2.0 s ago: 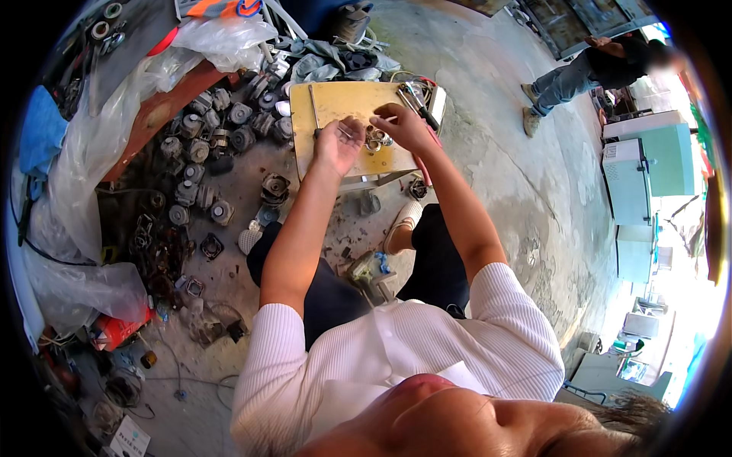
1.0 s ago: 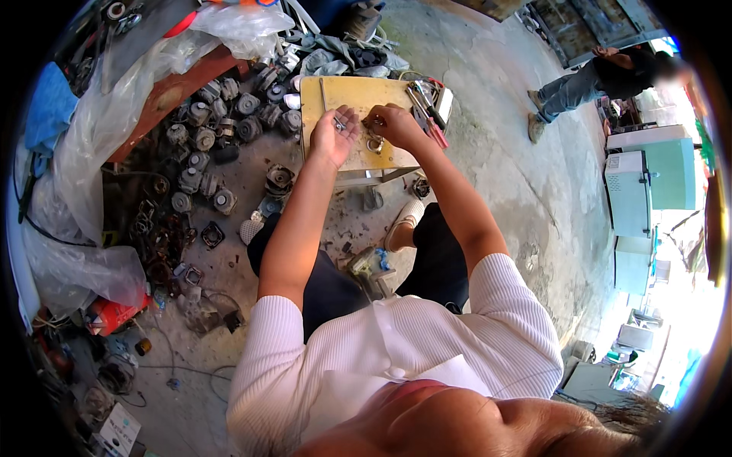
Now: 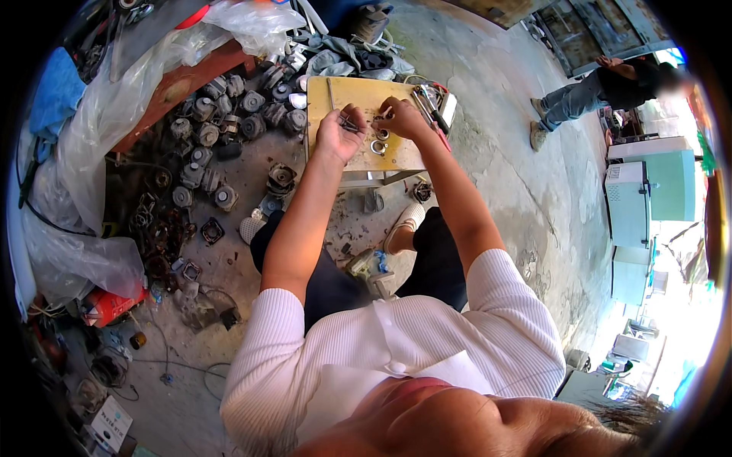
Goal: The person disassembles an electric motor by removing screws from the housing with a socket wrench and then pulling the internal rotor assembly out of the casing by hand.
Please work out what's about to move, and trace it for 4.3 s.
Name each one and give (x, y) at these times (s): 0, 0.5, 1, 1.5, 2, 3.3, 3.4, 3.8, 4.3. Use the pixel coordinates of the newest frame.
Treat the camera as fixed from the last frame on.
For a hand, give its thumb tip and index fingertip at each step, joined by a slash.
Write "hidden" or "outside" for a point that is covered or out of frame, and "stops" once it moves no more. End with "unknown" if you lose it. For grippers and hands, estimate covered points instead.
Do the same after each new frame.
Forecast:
round metal bearing: (382, 135) (382, 135) (382, 135) (382, 135) (383, 133) (350, 128) stops
right hand: (374, 127)/(384, 111) (376, 118)/(387, 111) (376, 140)/(382, 125) (377, 139)/(385, 128) (377, 139)/(385, 132) (385, 143)/(385, 138) (383, 137)/(383, 132) (394, 160)/(397, 156) (384, 161)/(387, 155)

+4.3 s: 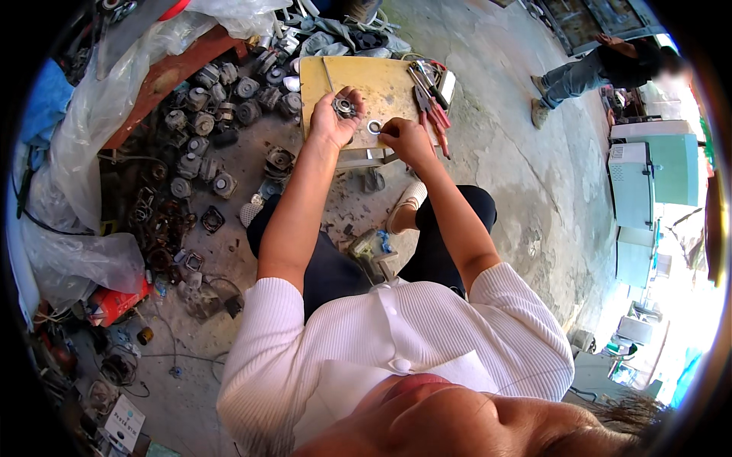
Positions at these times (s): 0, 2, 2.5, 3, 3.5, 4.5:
black-handled screwdriver: (329, 83) (359, 88) (357, 87) (359, 97) (401, 103) (353, 127)
handful of screws and small metal parts: (344, 109) hidden (134, 6) hidden hidden hidden
left hand: (332, 91)/(348, 89) outside unknown
right hand: (382, 139)/(385, 133) (370, 107)/(374, 94) (370, 109)/(372, 94) (370, 121)/(377, 106) (396, 123)/(407, 121) (330, 155)/(347, 125)

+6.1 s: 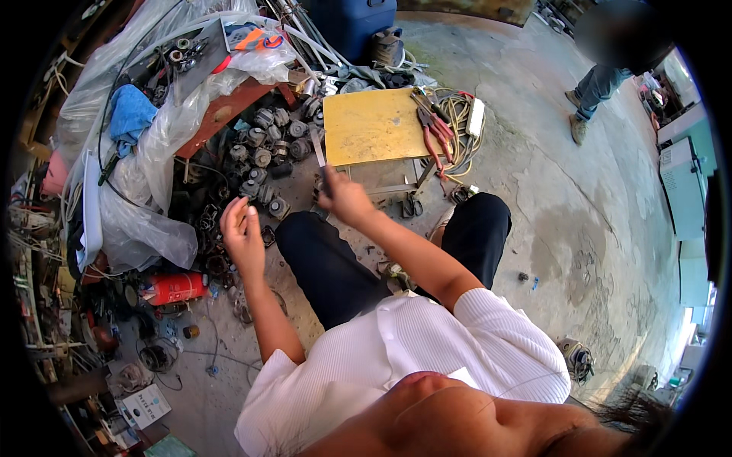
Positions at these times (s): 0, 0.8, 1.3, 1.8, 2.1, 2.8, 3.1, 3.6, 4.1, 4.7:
black-handled screwdriver: (321, 160) (409, 122) (414, 127) stops
left hand: (249, 212)/(243, 201) (230, 230)/(222, 222) (274, 218)/(266, 207) (339, 222)/(333, 203) (397, 214)/(395, 196) (440, 179)/(448, 164) (408, 234)/(418, 224) (392, 259)/(401, 246) (397, 282)/(409, 271) (401, 261)/(411, 248)
right hand: (325, 197)/(335, 167) (399, 146)/(409, 131) (442, 136)/(451, 127) (427, 128)/(433, 109) (430, 118)/(436, 107) (416, 127)/(432, 125) (415, 122)/(431, 126) (379, 221)/(376, 214) (366, 236)/(366, 230) (368, 227)/(368, 216)

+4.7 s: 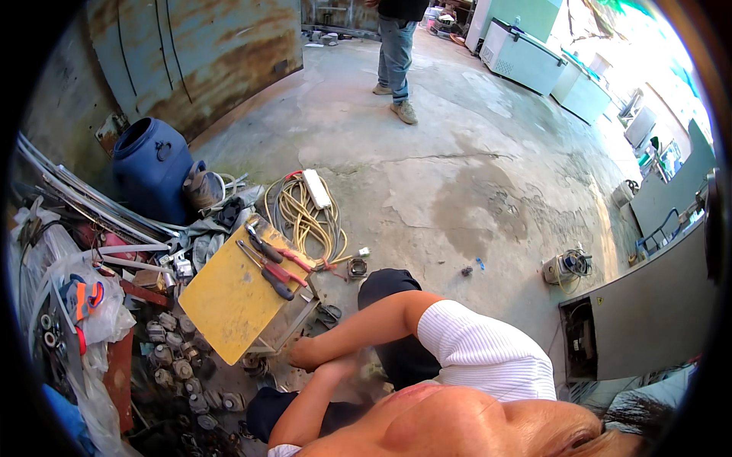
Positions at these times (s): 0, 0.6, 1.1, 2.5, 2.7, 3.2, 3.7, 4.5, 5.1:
left hand: (361, 370)/(359, 351) (372, 384)/(371, 364) (368, 389)/(368, 369) unknown
right hand: (310, 371)/(302, 362) (318, 380)/(311, 371) (316, 380)/(310, 373) (337, 370)/(327, 369) (327, 370)/(322, 370) (322, 375)/(320, 372) stops

